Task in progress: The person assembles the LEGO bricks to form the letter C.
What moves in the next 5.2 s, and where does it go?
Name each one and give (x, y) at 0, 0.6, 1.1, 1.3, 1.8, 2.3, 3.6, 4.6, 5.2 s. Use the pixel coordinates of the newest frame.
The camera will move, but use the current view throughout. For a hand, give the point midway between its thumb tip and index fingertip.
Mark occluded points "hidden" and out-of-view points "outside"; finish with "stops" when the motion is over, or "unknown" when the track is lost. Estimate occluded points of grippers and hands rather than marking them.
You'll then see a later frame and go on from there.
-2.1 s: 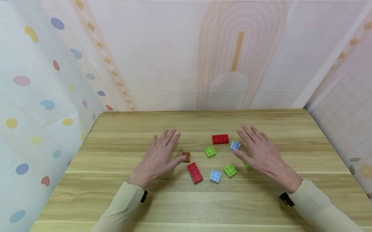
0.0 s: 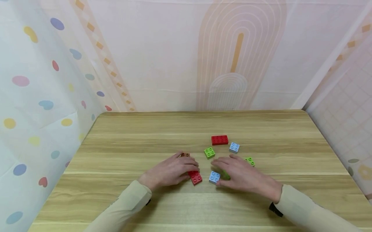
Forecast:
long red LEGO brick: (195, 176) (197, 174) (199, 174) (199, 174) (201, 174) (201, 174) hidden (205, 173) (205, 173)
light blue square LEGO brick: (214, 177) (215, 175) (216, 171) (216, 170) (216, 168) (214, 169) (211, 172) (214, 171) (215, 171)

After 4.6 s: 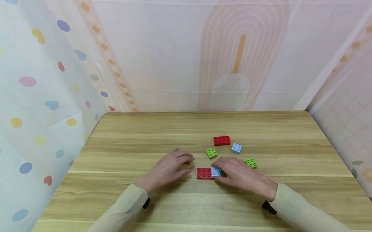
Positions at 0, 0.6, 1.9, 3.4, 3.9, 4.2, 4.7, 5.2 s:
brown square LEGO brick: hidden (187, 159) (188, 160) (198, 169) stops
left hand: (184, 165) (181, 156) (181, 160) (191, 168) stops

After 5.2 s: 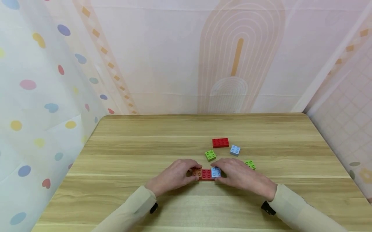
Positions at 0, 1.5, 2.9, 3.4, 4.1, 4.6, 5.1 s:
lime green square LEGO brick: (250, 164) (250, 164) (249, 164) (250, 161) (248, 156) (242, 156) (232, 157)
right hand: (204, 172) (236, 161) (240, 163) (242, 160) (240, 156) (233, 155) (224, 157)

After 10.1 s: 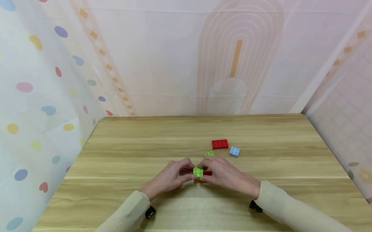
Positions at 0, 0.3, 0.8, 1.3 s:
right hand: (190, 172) (189, 173) (197, 169) (208, 165)

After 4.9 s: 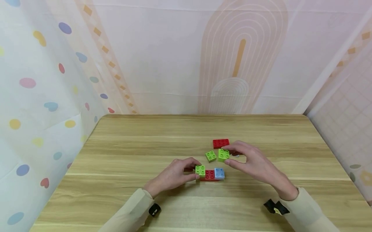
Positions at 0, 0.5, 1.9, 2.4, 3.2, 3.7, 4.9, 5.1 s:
lime green square LEGO brick: (224, 155) (217, 156) (203, 164) (201, 167) stops
right hand: (214, 155) (208, 156) (195, 166) (193, 167) (192, 169) stops

